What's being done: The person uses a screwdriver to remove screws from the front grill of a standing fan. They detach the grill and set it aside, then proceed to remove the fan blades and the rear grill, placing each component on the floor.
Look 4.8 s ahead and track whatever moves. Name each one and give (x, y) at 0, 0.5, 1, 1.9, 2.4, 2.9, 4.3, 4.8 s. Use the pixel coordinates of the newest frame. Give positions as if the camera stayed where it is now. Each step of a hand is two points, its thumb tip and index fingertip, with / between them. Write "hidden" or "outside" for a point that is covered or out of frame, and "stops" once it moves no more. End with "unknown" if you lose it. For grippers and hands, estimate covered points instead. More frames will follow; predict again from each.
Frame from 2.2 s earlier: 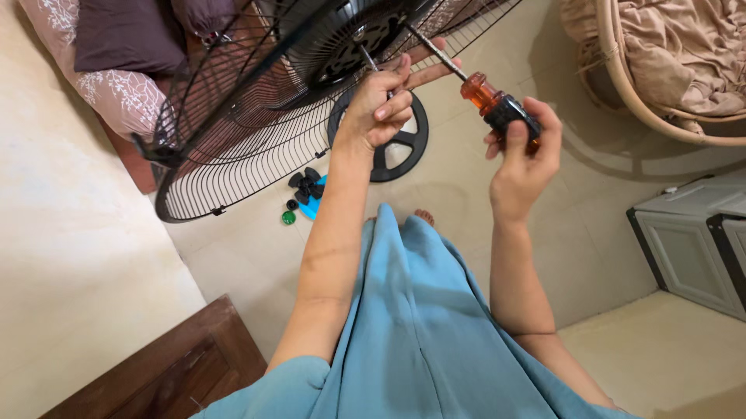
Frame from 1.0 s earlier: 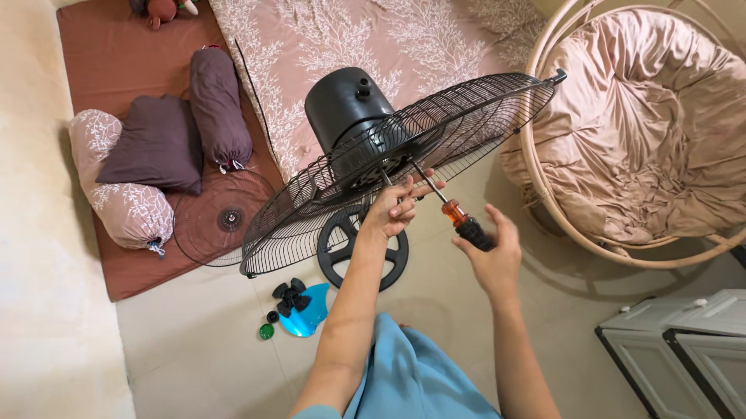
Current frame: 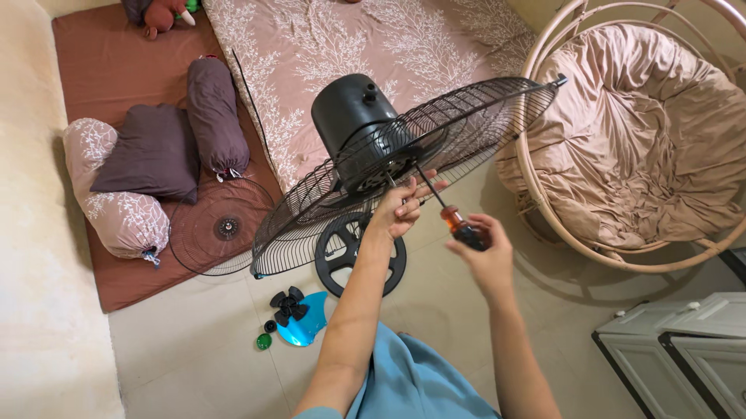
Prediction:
screwdriver with orange and black handle: (452, 218) (457, 206) (462, 201) (476, 181) (471, 188) (470, 187) (490, 182) (456, 175)
black standing fan with wire rear grill: (382, 158) (382, 155) (382, 161) (383, 160) (376, 161) (373, 163) (380, 164) (400, 153)
left hand: (410, 173)/(431, 173) (423, 184)/(423, 159) (420, 192)/(420, 153) (418, 194)/(421, 157) (415, 195)/(418, 153) (414, 198)/(416, 154) (416, 199)/(418, 158) (439, 176)/(441, 176)
right hand: (449, 243)/(470, 219) (464, 233)/(473, 213) (475, 225)/(477, 205) (517, 198)/(522, 187) (509, 204)/(516, 187) (517, 202)/(517, 188) (554, 170)/(559, 163) (474, 125)/(474, 124)

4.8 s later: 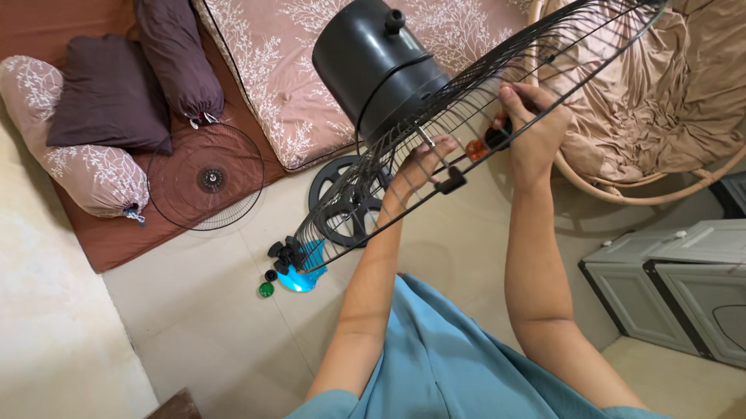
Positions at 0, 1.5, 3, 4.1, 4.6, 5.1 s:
screwdriver with orange and black handle: (478, 148) (499, 194) (516, 190) (485, 216) (470, 215) (473, 213)
black standing fan with wire rear grill: (408, 116) (409, 125) (406, 152) (387, 183) (368, 205) (371, 209)
left hand: (453, 144)/(452, 143) (435, 143)/(446, 133) (442, 158)/(445, 152) (400, 209)/(425, 185) (406, 234)/(415, 192) (410, 240)/(417, 193)
right hand: (503, 89)/(502, 87) (536, 186)/(545, 179) (562, 211)/(564, 206) (523, 240)/(522, 228) (507, 237)/(519, 213) (525, 222)/(520, 206)

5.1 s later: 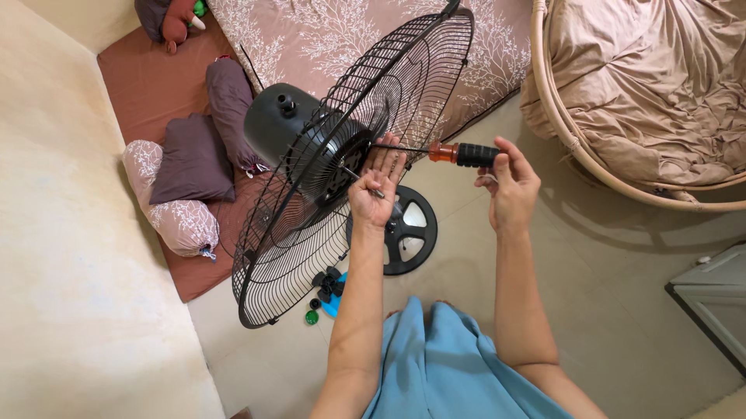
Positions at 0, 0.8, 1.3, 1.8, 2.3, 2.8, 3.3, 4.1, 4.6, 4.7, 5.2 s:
screwdriver with orange and black handle: (443, 152) (448, 147) (464, 130) (474, 98) (400, 77) (379, 71) (404, 73) (440, 77) (465, 90) (470, 92) (496, 104)
black standing fan with wire rear grill: (333, 158) (336, 153) (349, 138) (371, 118) (372, 99) (377, 95) (379, 96) (384, 95) (387, 91) (389, 99) (381, 89)
left hand: (374, 185)/(383, 139) (378, 183)/(386, 135) (387, 170)/(397, 120) (401, 154)/(410, 105) (404, 130)/(407, 83) (406, 124)/(412, 85) (407, 107)/(411, 90) (416, 131)/(420, 90) (417, 111)/(423, 88) (425, 120)/(425, 96) (415, 120)/(416, 91)
right hand: (499, 155)/(497, 139) (500, 156)/(510, 135) (503, 135)/(524, 115) (520, 105)/(557, 67) (426, 89)/(426, 59) (394, 75)/(404, 44) (369, 120)/(343, 102) (468, 96)/(516, 70) (384, 105)/(372, 82) (396, 65)/(402, 34) (534, 71)/(590, 43)

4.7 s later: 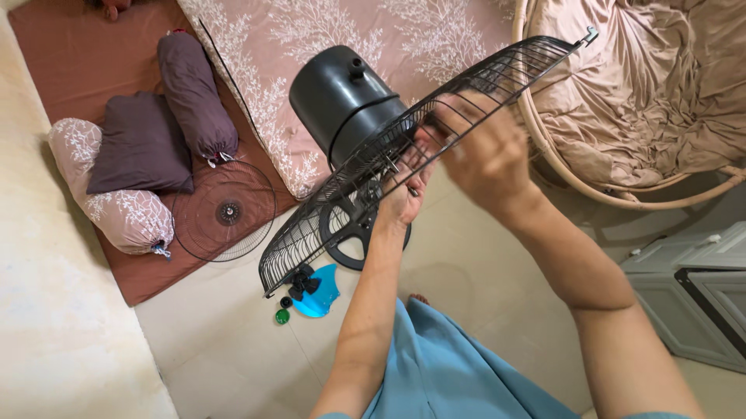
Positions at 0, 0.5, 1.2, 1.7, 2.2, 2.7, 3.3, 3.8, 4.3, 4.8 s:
screwdriver with orange and black handle: (494, 158) (515, 169) (483, 180) (450, 192) (420, 203) (421, 200) (465, 198) (437, 189) stops
black standing fan with wire rear grill: (380, 144) (377, 136) (381, 139) (380, 139) (381, 143) (383, 142) (392, 121) (381, 120) stops
left hand: (419, 167)/(418, 144) (415, 169)/(414, 141) (421, 163)/(419, 149) (414, 157)/(415, 143) (419, 161)/(425, 156) (413, 166)/(418, 164) (373, 180)/(384, 175) (350, 172)/(376, 157) (358, 168)/(381, 153) (361, 164)/(384, 151)
right hand: (430, 131)/(446, 108) (555, 147)/(599, 127) (416, 143)/(427, 138) (414, 149)/(419, 137) (415, 150)/(418, 135) (418, 144)/(418, 144) (476, 192)/(494, 174) (463, 209)/(491, 196) (457, 210)/(486, 199) (454, 214)/(483, 206)

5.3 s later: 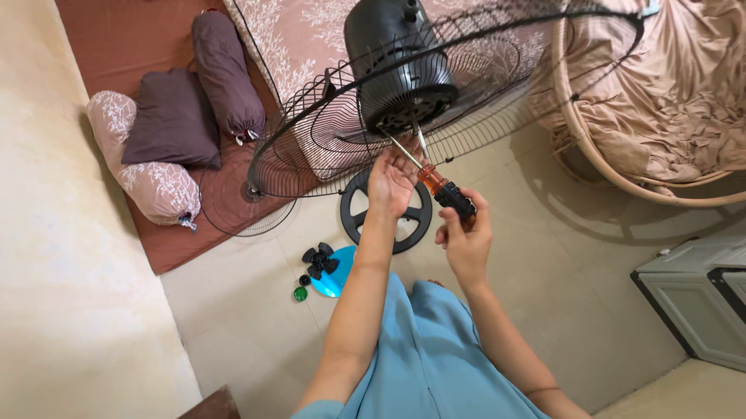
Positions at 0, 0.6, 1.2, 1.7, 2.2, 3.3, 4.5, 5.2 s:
screwdriver with orange and black handle: (430, 178) (421, 175) (404, 178) (409, 177) (424, 178) (426, 180) (472, 190) (461, 190)
black standing fan with wire rear grill: (408, 99) (416, 85) (418, 78) (417, 81) (414, 91) (409, 96) (419, 104) (420, 116)
left hand: (387, 148)/(406, 137) (412, 138)/(424, 126) (423, 136)/(430, 120) (432, 134)/(437, 117) (435, 134)/(437, 118) (268, 203)/(270, 196) (358, 68)/(395, 50) (352, 83)/(386, 64)
right hand: (450, 207)/(461, 189) (456, 195)/(435, 193) (405, 207)/(406, 191) (420, 197)/(417, 183) (444, 188)/(438, 180) (439, 191)/(433, 185) (482, 215)/(505, 184) (485, 210)/(484, 193)

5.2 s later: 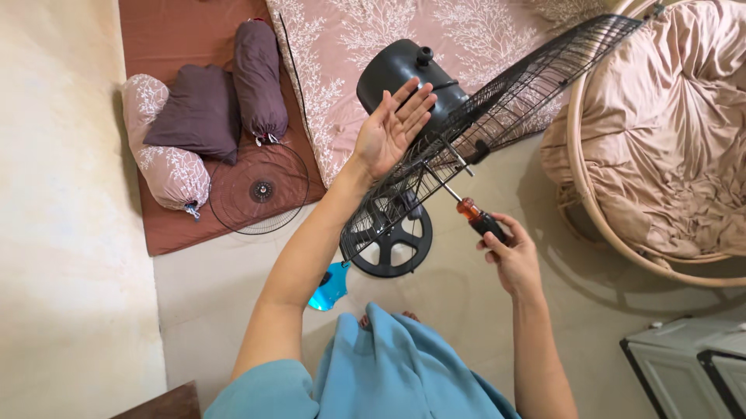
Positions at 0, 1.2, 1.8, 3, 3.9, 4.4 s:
screwdriver with orange and black handle: (469, 209) (483, 218) (478, 225) (478, 224) (469, 226) (466, 229)
black standing fan with wire rear grill: (441, 134) (445, 141) (449, 143) (441, 149) (442, 150) (435, 153)
left hand: (384, 91)/(417, 80) (392, 109)/(422, 96) (393, 113)/(419, 99) (390, 109)/(422, 102) (442, 169)/(461, 164) (444, 168)/(449, 166)
right hand: (488, 231)/(490, 216) (524, 235)/(510, 226) (506, 234)/(492, 229) (490, 253)/(496, 223) (480, 249)/(488, 225) (477, 253)/(483, 228)

